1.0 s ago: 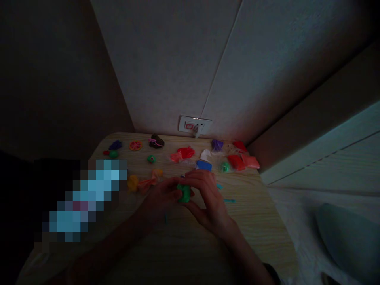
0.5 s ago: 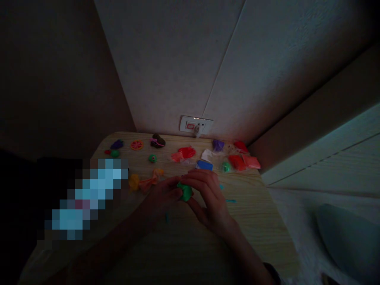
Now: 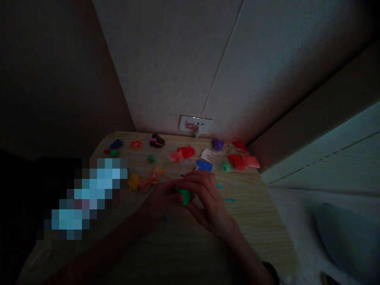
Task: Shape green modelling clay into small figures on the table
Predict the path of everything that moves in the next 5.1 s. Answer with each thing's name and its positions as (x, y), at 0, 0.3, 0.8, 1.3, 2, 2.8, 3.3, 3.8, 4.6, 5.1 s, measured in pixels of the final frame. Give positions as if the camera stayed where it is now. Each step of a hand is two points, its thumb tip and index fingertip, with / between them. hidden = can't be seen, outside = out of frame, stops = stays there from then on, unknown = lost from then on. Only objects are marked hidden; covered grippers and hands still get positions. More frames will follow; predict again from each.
right hand: (182, 199)/(177, 187) (182, 201)/(176, 190) (183, 198)/(176, 185) (182, 199)/(176, 183) (182, 193)/(175, 179) (184, 194)/(177, 182) (184, 202)/(177, 185) (183, 195)/(175, 178) (183, 204)/(179, 191) (182, 204)/(177, 190)

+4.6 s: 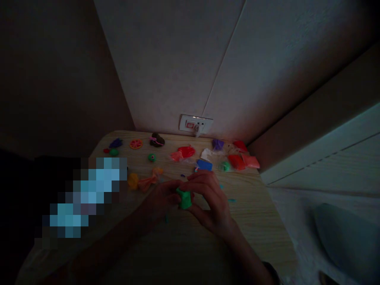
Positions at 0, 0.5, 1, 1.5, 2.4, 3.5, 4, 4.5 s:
plain green clay lump: (185, 199) (185, 199) (184, 196) (185, 195) (200, 170) (187, 183) stops
green clay head with face: (152, 158) (152, 158) (152, 158) (152, 158) (153, 159) (184, 169) (183, 170) (180, 170)
left hand: (183, 197)/(188, 194) (186, 198)/(189, 198) (185, 196)/(190, 188) (187, 201)/(193, 188) (150, 161)/(155, 153) (180, 169)/(177, 162) (181, 174)/(181, 164) (179, 174)/(179, 163)
right hand: (184, 203)/(180, 190) (183, 203)/(178, 189) (183, 198)/(176, 185) (182, 198)/(176, 187) (192, 181)/(197, 164) (181, 191)/(194, 186) (181, 192)/(195, 189) (185, 192)/(194, 190)

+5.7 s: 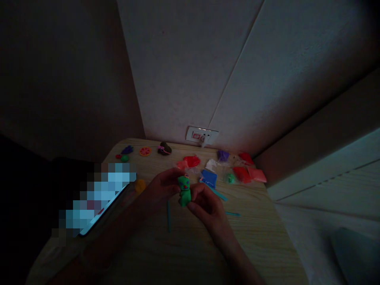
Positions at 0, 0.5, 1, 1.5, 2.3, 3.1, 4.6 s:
green clay head with face: hidden (183, 187) (182, 187) (182, 187) (182, 184) (179, 176) (182, 187)
right hand: (186, 204)/(194, 203) (187, 206)/(194, 205) (188, 206)/(194, 205) (187, 206)/(194, 206) (186, 206)/(197, 200) (189, 202)/(197, 190) (187, 207)/(197, 200)

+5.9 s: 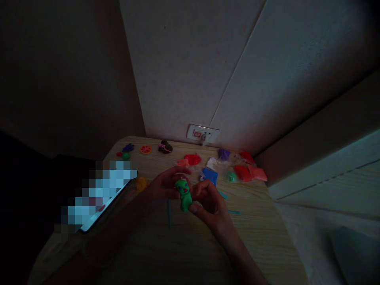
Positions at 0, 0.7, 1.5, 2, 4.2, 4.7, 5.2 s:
plain green clay lump: (186, 202) (198, 188) (196, 188) (196, 188) (192, 198) hidden hidden
green clay head with face: (182, 187) (172, 161) (163, 163) stops
left hand: (180, 197)/(190, 173) (174, 167)/(173, 157) (162, 167)/(167, 160) (157, 167)/(163, 151) unknown
right hand: (188, 205)/(198, 199) (200, 194)/(206, 184) (199, 194)/(204, 183) (198, 194)/(203, 183) (197, 205)/(187, 194) (195, 206)/(180, 193) (192, 203)/(181, 189)

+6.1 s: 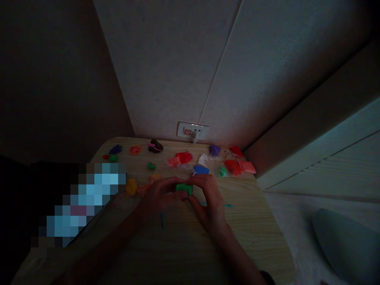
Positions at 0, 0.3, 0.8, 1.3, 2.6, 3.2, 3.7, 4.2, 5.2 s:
left hand: (188, 194)/(188, 189) (187, 191)/(186, 191) (186, 201)/(188, 196) (188, 202)/(186, 193) (185, 191)/(184, 178) (184, 197)/(183, 177) (184, 198)/(184, 173) (183, 191)/(183, 173) (182, 198)/(186, 175)
right hand: (188, 192)/(184, 184) (185, 195)/(180, 186) (181, 197)/(172, 188) (184, 197)/(174, 187) (185, 193)/(176, 182) (181, 195)/(173, 182) (184, 193)/(174, 183) (182, 194)/(174, 181) (177, 198)/(178, 181)

